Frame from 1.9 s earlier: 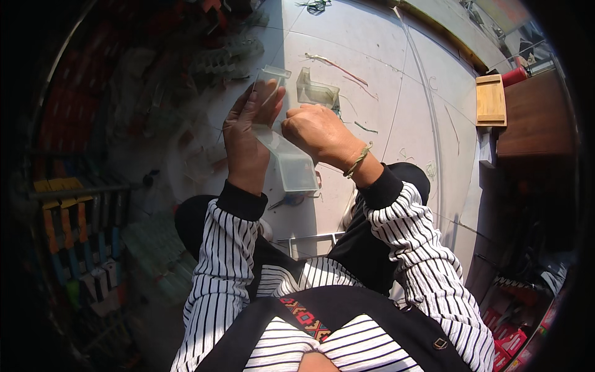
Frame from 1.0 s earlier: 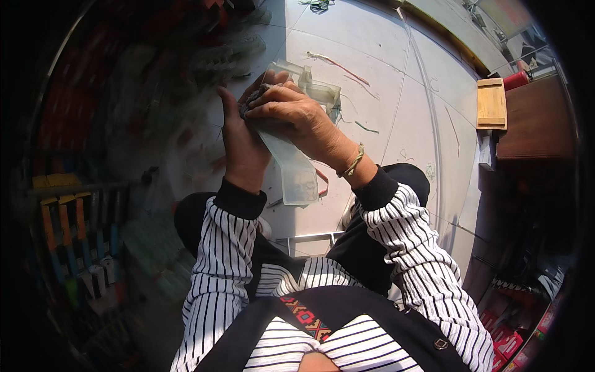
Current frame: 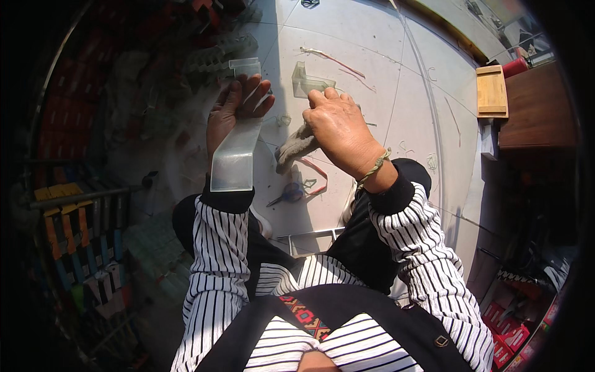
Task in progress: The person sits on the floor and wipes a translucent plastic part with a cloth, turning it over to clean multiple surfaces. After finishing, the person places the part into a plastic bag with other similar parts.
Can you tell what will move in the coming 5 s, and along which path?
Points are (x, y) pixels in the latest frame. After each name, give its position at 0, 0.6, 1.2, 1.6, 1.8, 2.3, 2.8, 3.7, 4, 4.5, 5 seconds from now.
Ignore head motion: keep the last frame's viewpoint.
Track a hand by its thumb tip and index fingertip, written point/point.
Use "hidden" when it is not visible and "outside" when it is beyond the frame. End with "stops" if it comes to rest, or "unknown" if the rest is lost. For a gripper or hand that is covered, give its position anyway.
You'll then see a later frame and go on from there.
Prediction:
translucent bent plastic bracket: (242, 135) (277, 131) (302, 142) (303, 150) (274, 115) (299, 113) (252, 143) (246, 138) (279, 154) (246, 131) (284, 148)
grey cloth: (297, 144) (275, 91) (305, 127) (322, 103) (323, 93) (291, 79) (321, 92) (356, 97) (313, 103) (285, 96) (319, 107)
left hand: (236, 84)/(249, 78) (245, 92)/(253, 78) (280, 102)/(291, 88) (287, 104)/(297, 90) (266, 96)/(278, 83) (276, 104)/(285, 93) (254, 98)/(268, 80) (239, 97)/(259, 76) (280, 106)/(297, 95) (236, 96)/(254, 78) (287, 101)/(302, 94)
right hand: (311, 127)/(310, 124) (288, 104)/(275, 85) (291, 81)/(291, 73) (314, 57)/(315, 63) (340, 52)/(337, 43) (297, 96)/(300, 73) (356, 45)/(334, 39) (357, 53)/(358, 55) (327, 73)/(319, 79) (308, 96)/(307, 97) (324, 74)/(309, 47)

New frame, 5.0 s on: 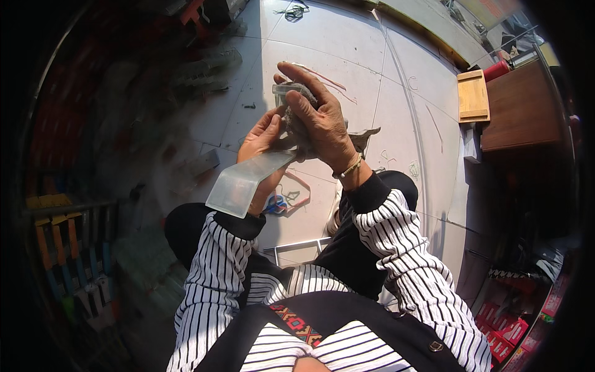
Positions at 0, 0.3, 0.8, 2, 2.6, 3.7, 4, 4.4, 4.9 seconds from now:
translucent bent plastic bracket: (267, 161) (273, 164) (261, 152) (280, 166) (279, 149) (287, 135) (277, 148) (255, 156) (248, 164)
grey cloth: (299, 121) (297, 113) (326, 106) (288, 96) (321, 116) (273, 124) (253, 124) (262, 132) (270, 150)
left hand: (269, 115)/(283, 108) (271, 116)/(284, 111) (258, 110)/(277, 101) (262, 109)/(276, 102) (245, 106)/(258, 98) (240, 105)/(262, 102) (219, 100)/(262, 97) (231, 99)/(263, 99) (210, 102)/(263, 99)
right hand: (304, 88)/(290, 62) (278, 101)/(281, 105) (352, 62)/(332, 70) (276, 95)/(279, 73) (305, 93)/(322, 86) (266, 121)/(259, 96) (261, 136)/(247, 126) (259, 126)/(253, 102) (252, 146)/(239, 126)

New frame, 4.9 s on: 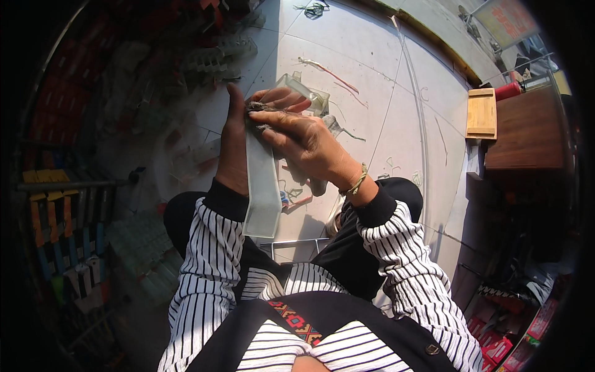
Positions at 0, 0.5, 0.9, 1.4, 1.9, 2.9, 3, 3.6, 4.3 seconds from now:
translucent bent plastic bracket: (259, 156) (265, 154) (252, 159) (256, 161) (238, 132) (239, 98) (244, 98) (212, 100) (210, 102)
grey cloth: (284, 144) (304, 180) (255, 140) (278, 169) (247, 164) (281, 168) (283, 167) (274, 131) (258, 151)
left hand: (227, 88)/(282, 92) (254, 92)/(275, 90) (234, 82)/(263, 88) (246, 82)/(261, 94) (217, 83)/(231, 87) (205, 73)/(226, 64) (210, 71)/(231, 63) (230, 89)/(246, 80) (209, 86)/(234, 79)
right hand: (266, 138)/(255, 116) (278, 137)/(273, 122) (250, 157)/(240, 133) (263, 138)/(254, 121) (246, 191)/(234, 166) (264, 163)/(260, 150) (266, 161)/(263, 147) (265, 153)/(272, 114) (255, 172)/(254, 153)

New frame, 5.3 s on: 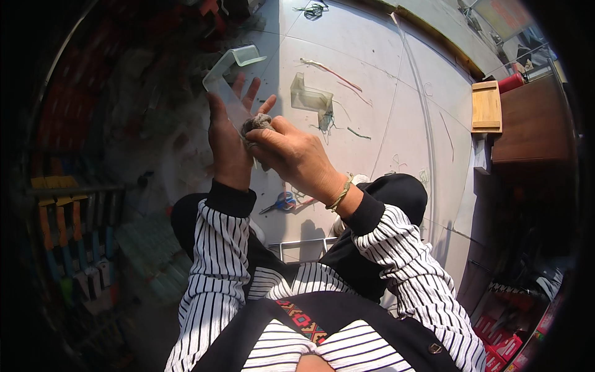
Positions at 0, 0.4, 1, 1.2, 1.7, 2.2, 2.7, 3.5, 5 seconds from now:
translucent bent plastic bracket: (226, 96) (282, 91) (238, 103) (244, 105) (245, 102) (267, 137) (288, 156) (243, 127) (250, 97)
grey cloth: (258, 133) (277, 100) (279, 144) (271, 135) (252, 132) (273, 97) (285, 87) (294, 172) (288, 106)
left hand: (203, 94)/(229, 75) (251, 108)/(290, 97) (230, 94)/(255, 80) (232, 96)/(253, 81) (221, 89)/(265, 82) (236, 95)/(283, 86) (255, 97)/(298, 89) (222, 86)/(248, 75) (225, 88)/(266, 83)
right hand: (258, 153)/(255, 138) (269, 117)/(268, 102) (263, 128)/(268, 109) (253, 146)/(264, 122) (245, 156)/(245, 134) (263, 122)/(270, 104) (279, 98)/(284, 80) (280, 158)/(279, 145) (266, 128)/(262, 105)

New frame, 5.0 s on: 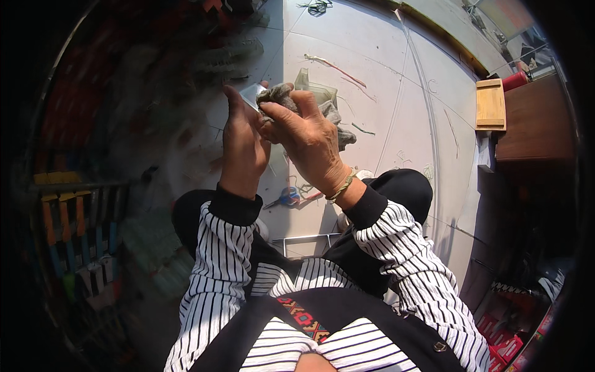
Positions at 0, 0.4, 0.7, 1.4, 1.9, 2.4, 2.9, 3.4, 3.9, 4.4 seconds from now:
translucent bent plastic bracket: (253, 98) (303, 124) (291, 110) (251, 120) (237, 133) (239, 153) (269, 150) (266, 147) (262, 130) (278, 116)
grey cloth: (293, 107) (302, 116) (330, 123) (352, 130) (376, 125) (393, 138) (354, 118) (374, 145) (362, 139) (368, 148)
left hand: (227, 88)/(270, 82) (322, 129)/(317, 113) (300, 131)/(310, 111) (233, 99)/(242, 97) (240, 111)/(234, 111) (234, 138)/(241, 145) (263, 160)/(271, 161) (258, 172)/(263, 177) (277, 147)/(261, 147) (283, 129)/(279, 130)
right hand: (270, 130)/(265, 106) (294, 104)/(300, 88) (330, 74)/(342, 67) (340, 92)/(340, 85) (384, 94)/(384, 76) (409, 78)/(396, 53) (362, 91)/(362, 75) (371, 120)/(376, 103) (368, 118)/(379, 104) (376, 114)/(388, 106)

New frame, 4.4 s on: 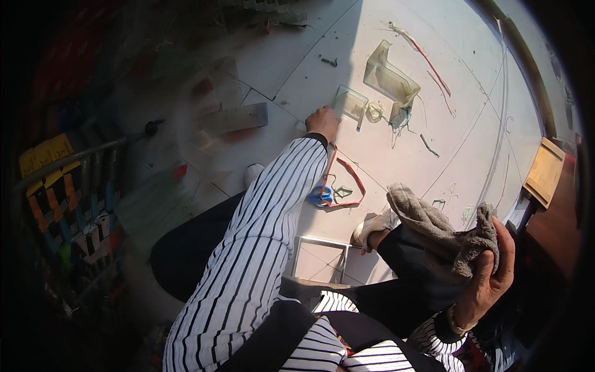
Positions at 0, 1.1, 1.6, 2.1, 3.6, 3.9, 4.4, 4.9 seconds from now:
grey cloth: (446, 237) (431, 221) (433, 218) (426, 219) (446, 220) stops
tied bundle of translucent plastic brackets: (265, 6) (265, 6) outside outside outside (363, 343) (343, 312) (344, 326)
left hand: (334, 116)/(327, 114) outside outside outside (329, 309)/(392, 251) (324, 234)/(351, 211) (339, 287)/(362, 249) (336, 287)/(365, 231)
right hand: (484, 250)/(492, 221) (469, 245)/(472, 225) (464, 254)/(468, 231) (455, 270)/(462, 242) (393, 336)/(428, 305) (397, 326)/(400, 303) (443, 318)/(402, 318) (358, 306)/(351, 309)

